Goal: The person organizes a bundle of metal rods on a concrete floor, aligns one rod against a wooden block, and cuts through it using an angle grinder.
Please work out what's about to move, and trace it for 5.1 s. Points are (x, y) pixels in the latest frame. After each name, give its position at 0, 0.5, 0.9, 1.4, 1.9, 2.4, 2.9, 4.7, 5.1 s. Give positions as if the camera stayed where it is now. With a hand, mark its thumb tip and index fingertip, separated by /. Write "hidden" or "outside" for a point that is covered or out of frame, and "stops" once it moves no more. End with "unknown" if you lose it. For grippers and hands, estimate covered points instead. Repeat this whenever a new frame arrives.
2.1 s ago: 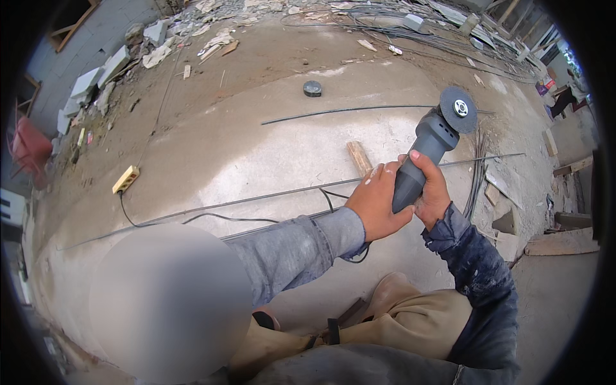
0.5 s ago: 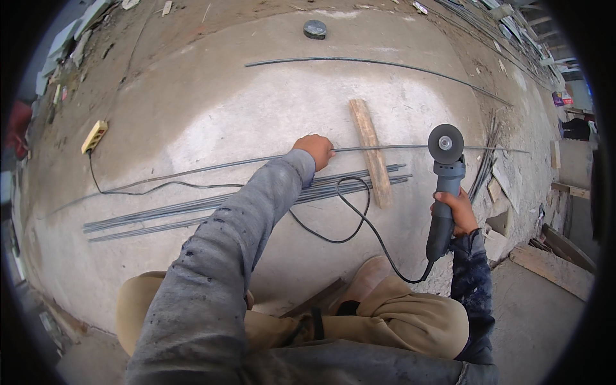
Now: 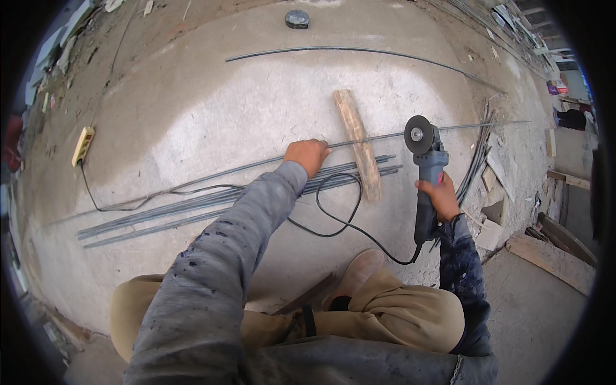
grey angle grinder: (429, 173) (411, 171) (407, 171) (405, 170) (405, 170) (404, 169) (404, 177) stops
long thin metal rod: (265, 162) (268, 165) (262, 165) (259, 166) (259, 166) (258, 166) (257, 166) (254, 168) (250, 170)
left hand: (328, 150)/(322, 150) (335, 152)/(325, 157) (334, 152)/(327, 154) (335, 152)/(327, 154) (335, 152)/(328, 153) stops
right hand: (418, 183)/(424, 174) (402, 182)/(411, 172) (396, 182)/(407, 172) (396, 181)/(406, 171) (396, 181)/(405, 172) (394, 181)/(403, 172) (394, 189)/(403, 182) stops

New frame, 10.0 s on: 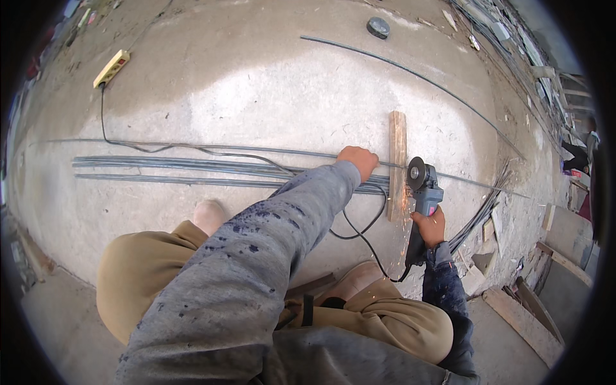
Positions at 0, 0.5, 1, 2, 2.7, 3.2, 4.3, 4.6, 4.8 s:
grey angle grinder: (426, 201) (425, 201) (423, 206) (449, 198) (443, 197) (354, 138) (127, 232) stops
long thin metal rod: (289, 151) (288, 150) (288, 151) (275, 150) stops
left hand: (371, 165)/(370, 164) (371, 166)/(368, 164) (370, 165)/(369, 163) (408, 254)/(406, 236) (419, 238)/(416, 227) (323, 181)/(319, 153) (143, 246)/(141, 252) (146, 248)/(141, 253) (142, 251)/(138, 256)
right hand: (415, 212)/(424, 207) (414, 212)/(422, 207) (413, 214)/(421, 208) (459, 194)/(445, 188) (444, 189)/(433, 192) (398, 206)/(398, 193) (370, 163)/(365, 150) (344, 168)/(338, 155) (347, 171)/(340, 153)

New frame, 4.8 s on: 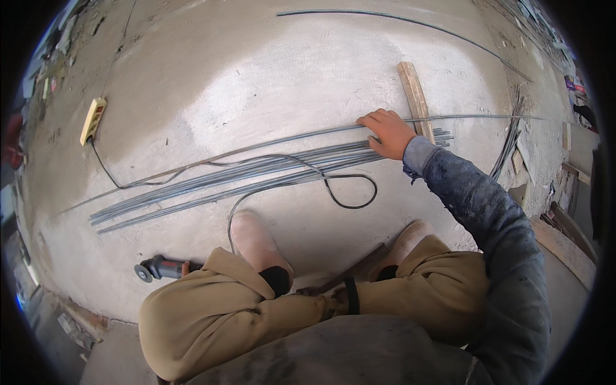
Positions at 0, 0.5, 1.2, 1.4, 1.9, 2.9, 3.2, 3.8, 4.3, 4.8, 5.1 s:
long thin metal rod: (279, 141) (279, 141) (279, 141) (279, 141) (304, 130) (288, 59) (312, 62) stops
shorter thin metal rod: hidden hidden hidden hidden hidden (487, 121) (492, 111) (483, 78) (428, 85) (401, 83) (349, 79)
wooden block: (417, 106) (417, 106) (417, 106) (417, 106) (417, 106) (417, 106) (417, 106) (432, 131) (433, 192) stops
left hand: (188, 277)/(185, 284) (188, 280)/(184, 287) (183, 153)/(184, 138) (224, 160)/(224, 145) (239, 153)/(237, 146) (270, 69)/(263, 68) (347, 92)/(333, 88) (431, 154)/(410, 141) (370, 100)/(368, 86) (318, 89)/(316, 83) (195, 118)/(192, 104)
right hand: (374, 138)/(361, 122) (383, 132)/(374, 114) (463, 141)/(464, 132) (462, 133)/(464, 120) (466, 121)/(465, 115) (468, 125)/(467, 119) (470, 111)/(470, 105) (454, 71)/(452, 65) (441, 109)/(437, 100) (445, 129)/(442, 123) (444, 129)/(442, 122)

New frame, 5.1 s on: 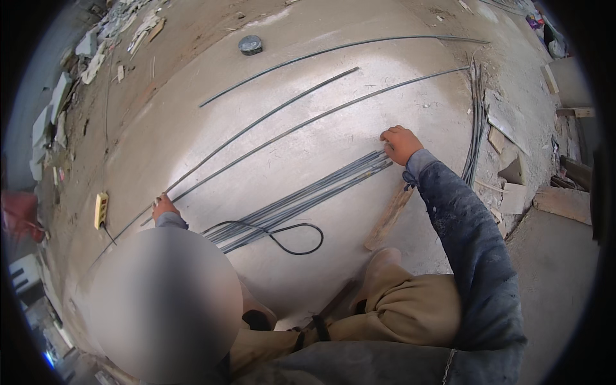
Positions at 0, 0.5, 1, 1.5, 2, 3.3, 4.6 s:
long thin metal rod: (226, 143) (226, 143) (226, 143) (226, 143) (226, 143) (158, 195) (194, 163)
shorter thin metal rod: (289, 131) (238, 161) (224, 165) (242, 153) (240, 149) (197, 176) (226, 148)
left hand: (171, 204)/(166, 193) (253, 162)/(249, 151) (219, 170)/(217, 160) (228, 167)/(224, 158) (229, 158)/(222, 154) (178, 193)/(177, 187) (195, 176)/(190, 171)
right hand: (386, 145)/(382, 139) (382, 131)/(371, 116) (332, 140)/(315, 125) (323, 151)/(309, 132) (343, 129)/(336, 104) (320, 107)/(313, 100) (304, 102)/(301, 99)

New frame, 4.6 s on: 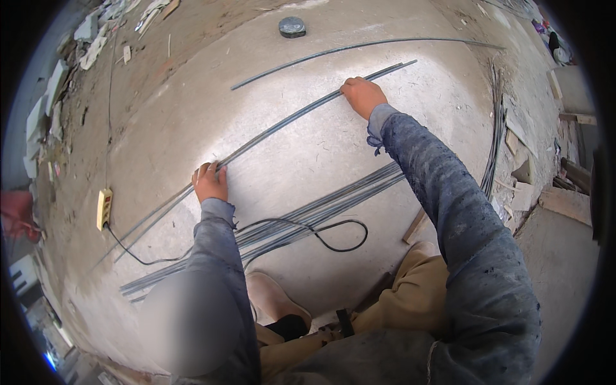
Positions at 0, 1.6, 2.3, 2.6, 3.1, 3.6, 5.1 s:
long thin metal rod: (236, 152) (255, 141) (255, 141) (255, 140) hidden hidden (202, 179)
shorter thin metal rod: (262, 137) (282, 125) (270, 136) (275, 130) (272, 134) (269, 136) (227, 168)
left hand: (223, 168)/(216, 162) (235, 178)/(212, 164) unknown
right hand: (349, 93)/(345, 90) (418, 77)/(414, 63) (410, 78)/(405, 65) (409, 79)/(404, 65) unknown

